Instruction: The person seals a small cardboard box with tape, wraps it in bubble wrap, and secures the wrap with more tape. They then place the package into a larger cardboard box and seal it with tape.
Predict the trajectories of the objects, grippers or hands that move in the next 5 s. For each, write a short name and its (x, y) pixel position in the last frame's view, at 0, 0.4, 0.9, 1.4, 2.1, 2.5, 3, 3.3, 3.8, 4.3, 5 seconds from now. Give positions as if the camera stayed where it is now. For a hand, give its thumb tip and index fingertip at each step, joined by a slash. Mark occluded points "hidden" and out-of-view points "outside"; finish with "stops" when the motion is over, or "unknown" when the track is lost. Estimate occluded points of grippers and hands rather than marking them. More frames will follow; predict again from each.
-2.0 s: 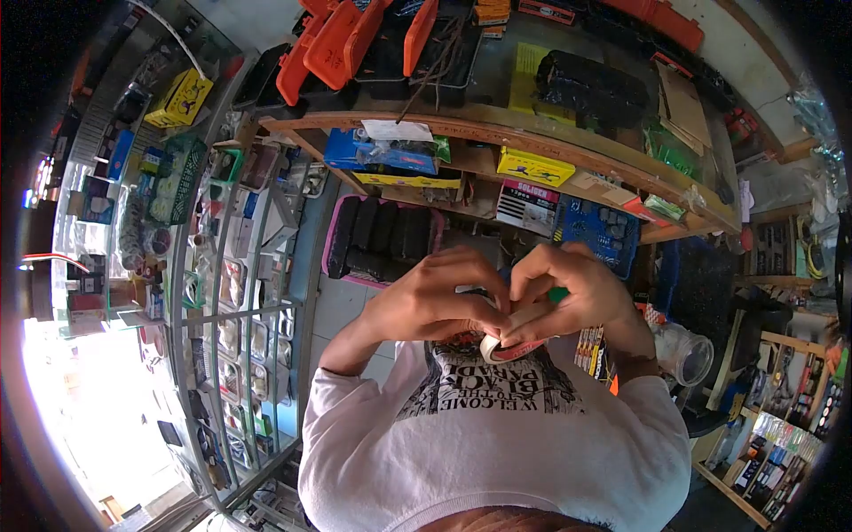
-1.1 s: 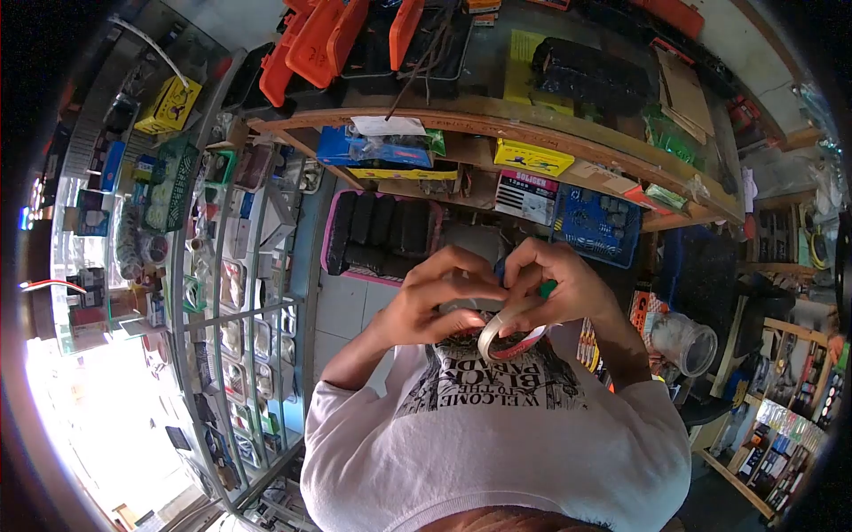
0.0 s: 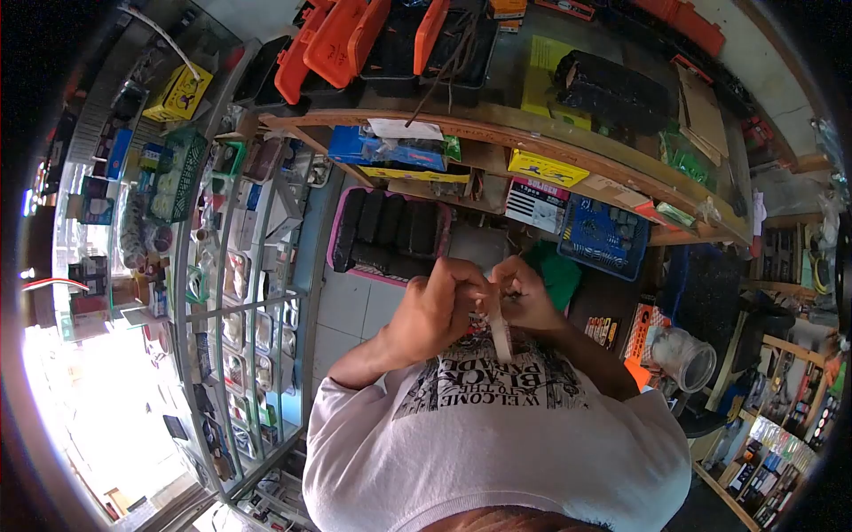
roll of clear tape: (498, 327) (510, 323) (523, 323) (528, 324) (520, 329) (517, 326) (518, 329) (515, 328) (530, 330) stops
black-handled scissors: (736, 201) (736, 201) (736, 201) (736, 201) (736, 201) (736, 201) (743, 197) (762, 204) (614, 324) (594, 321) (586, 315)
left hand: (469, 292)/(470, 277) (504, 279)/(501, 262) (531, 273)/(534, 254) (541, 302)/(537, 269) (532, 291)/(527, 281) (526, 285)/(527, 276) (529, 282)/(534, 276) (529, 279)/(535, 276) (548, 282)/(554, 278) (545, 281)/(551, 276) (543, 325)/(552, 261)
right hand: (482, 306)/(493, 279) (511, 316)/(516, 277) (537, 291)/(540, 276) (547, 284)/(551, 275) (751, 211)/(751, 190) (747, 210)/(754, 199) (742, 206)/(748, 191) (760, 206)/(770, 193) (632, 348)/(613, 314) (615, 343)/(592, 312) (612, 334)/(591, 309)

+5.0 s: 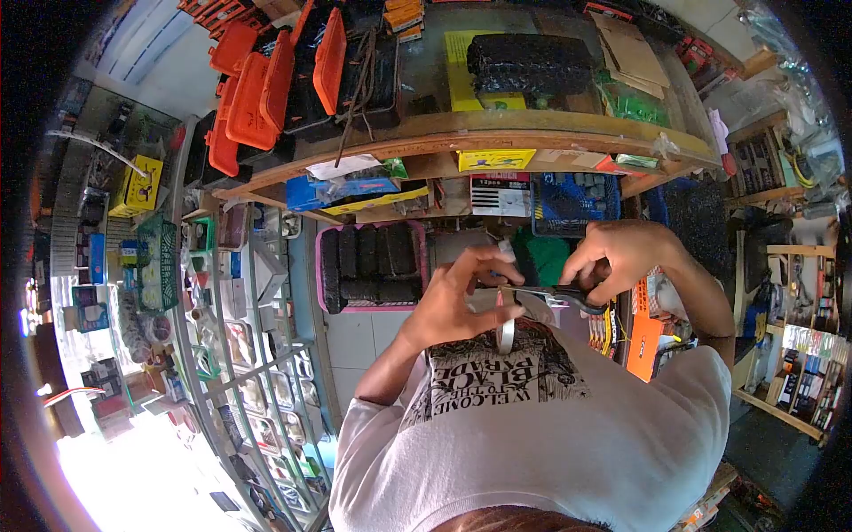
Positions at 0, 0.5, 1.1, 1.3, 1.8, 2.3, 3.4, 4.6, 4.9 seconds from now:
roll of clear tape: (506, 322) (505, 310) (489, 273) (497, 270) (468, 243) (424, 257) (489, 271) (485, 262) (477, 264)
black-handled scissors: (559, 293) (621, 203) (704, 135) (709, 140) stops
left hand: (519, 315)/(508, 251) (513, 351)/(485, 245) (517, 318)/(450, 279) (530, 301)/(392, 363) (497, 346)/(380, 318) (458, 414)/(360, 321) (489, 414)/(465, 360) (516, 319)/(444, 234) (514, 312)/(436, 243)
right hand: (594, 303)/(566, 285) (640, 219)/(632, 194) (703, 141)/(707, 137) (710, 109)/(711, 99) (506, 291)/(504, 248) (478, 277)/(477, 273) (518, 301)/(556, 291) (527, 279)/(528, 247) (513, 266)/(517, 244)

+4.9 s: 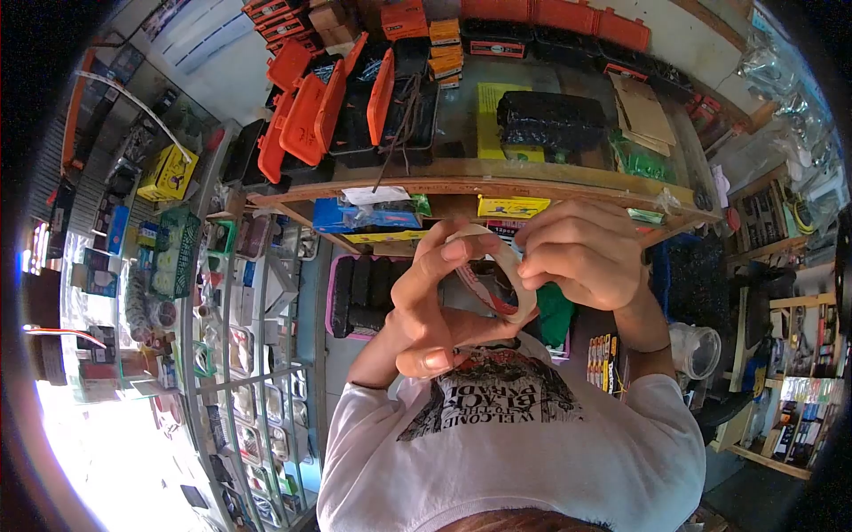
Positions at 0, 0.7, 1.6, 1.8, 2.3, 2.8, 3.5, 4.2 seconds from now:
roll of clear tape: (494, 277) (493, 273) (526, 244) (571, 213) (628, 171) (622, 166) stops
left hand: (520, 328)/(469, 248) (529, 299)/(461, 298) (549, 286)/(479, 241) (542, 275)/(492, 213) (500, 235)/(494, 189) (515, 230)/(517, 190) (539, 186)/(546, 149) (555, 126)/(554, 111)
right hand: (523, 285)/(528, 262) (525, 261)/(537, 244) (538, 279)/(561, 225) (568, 251)/(593, 211) (631, 201)/(637, 168) (609, 187)/(621, 157) (575, 200)/(586, 188) (586, 204)/(590, 194)

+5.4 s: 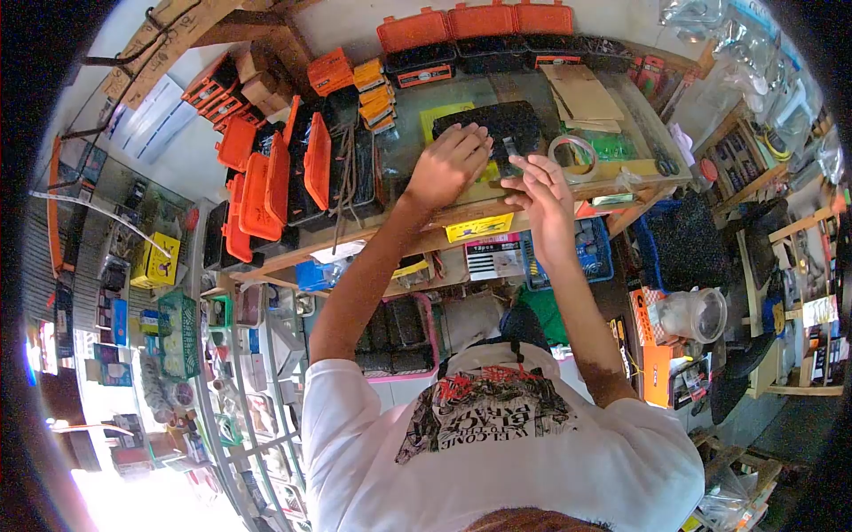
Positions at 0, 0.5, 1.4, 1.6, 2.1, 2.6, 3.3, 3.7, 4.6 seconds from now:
black bubble-wrapped package: (490, 132) (490, 132) (490, 132) (490, 132) (490, 132) (494, 128) (484, 149) (450, 316) (381, 337)
left hand: (480, 160)/(489, 142) (483, 155)/(488, 133) (485, 157)/(490, 139) (487, 154)/(491, 139) (491, 152)/(492, 134) (495, 148)/(492, 117) (489, 138)/(471, 135) (435, 316)/(427, 301) (474, 435)/(483, 439)
right hand: (531, 174)/(530, 156) (521, 171)/(511, 152) (497, 153)/(519, 154) (494, 148)/(519, 146) (494, 152)/(512, 146) (484, 255)/(495, 255) (503, 307)/(504, 296) (477, 330)/(473, 306) (370, 346)/(383, 340)

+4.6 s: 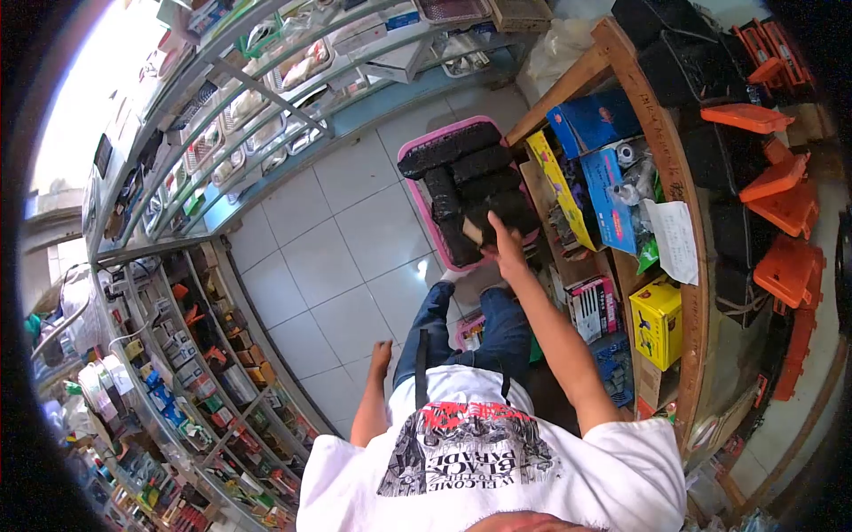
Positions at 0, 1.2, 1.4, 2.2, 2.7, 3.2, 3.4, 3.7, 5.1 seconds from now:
small brown cardboard box: (734, 419) (734, 419) (734, 419) (734, 419) (734, 419) (732, 425) (775, 442) (705, 499) (549, 514)
left hand: (392, 338)/(388, 343) (413, 268)/(406, 269) (451, 276)/(446, 273) (667, 458)/(672, 449) (717, 418)/(740, 417) (734, 412)/(744, 418) (773, 438)/(780, 433) (716, 489)/(712, 479) (541, 516)/(578, 505)
right hand: (490, 214)/(494, 219) (533, 383)/(525, 380) (511, 401)/(505, 394) (467, 421)/(467, 410) (477, 412)/(473, 405) (431, 403)/(431, 401) (448, 417)/(450, 412) (528, 463)/(531, 451) (524, 515)/(549, 519)

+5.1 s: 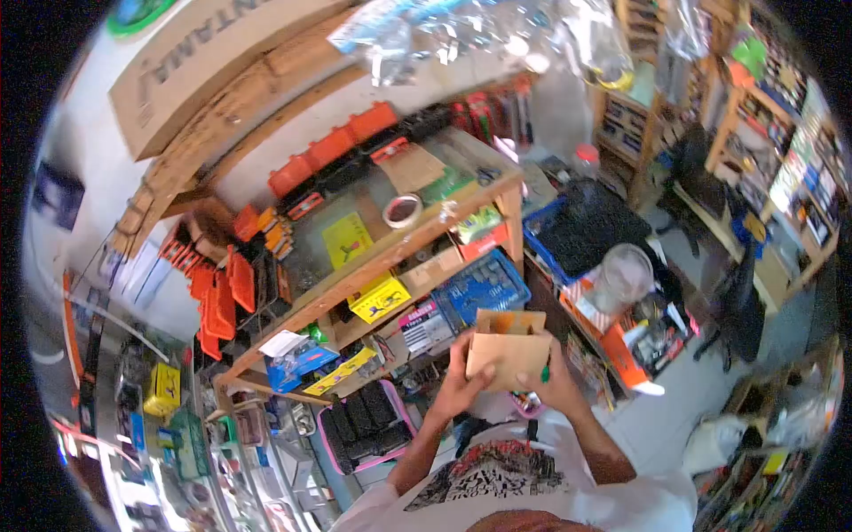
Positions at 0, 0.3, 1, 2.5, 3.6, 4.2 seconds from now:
small brown cardboard box: (509, 352) (541, 342) (534, 350) (521, 387) (503, 368) (522, 366)
left hand: (492, 372)/(473, 332) (522, 359)/(511, 329) (517, 382)/(506, 350) (509, 417)/(505, 381) (503, 398)/(485, 373) (531, 416)/(515, 369)
right hand: (522, 378)/(539, 336) (558, 355)/(567, 329) (565, 355)/(583, 308) (536, 380)/(535, 370) (518, 396)/(519, 382) (527, 398)/(523, 389)

